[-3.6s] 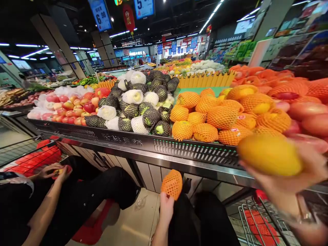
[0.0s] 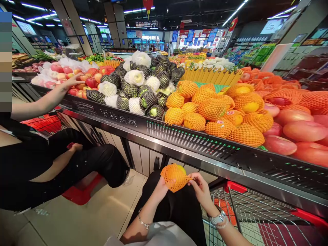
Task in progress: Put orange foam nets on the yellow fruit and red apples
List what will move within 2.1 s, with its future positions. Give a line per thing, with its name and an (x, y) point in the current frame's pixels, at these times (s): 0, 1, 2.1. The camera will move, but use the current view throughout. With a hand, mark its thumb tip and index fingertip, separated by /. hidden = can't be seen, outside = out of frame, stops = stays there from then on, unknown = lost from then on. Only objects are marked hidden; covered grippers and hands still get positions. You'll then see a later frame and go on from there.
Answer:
orange foam net: (174, 178) (188, 184) (185, 101)
yellow fruit: (175, 176) (187, 179) (185, 100)
left hand: (176, 180)/(174, 167) (193, 187)/(179, 164) (201, 108)/(197, 93)
right hand: (189, 179)/(190, 180) (201, 191)/(193, 168) unknown

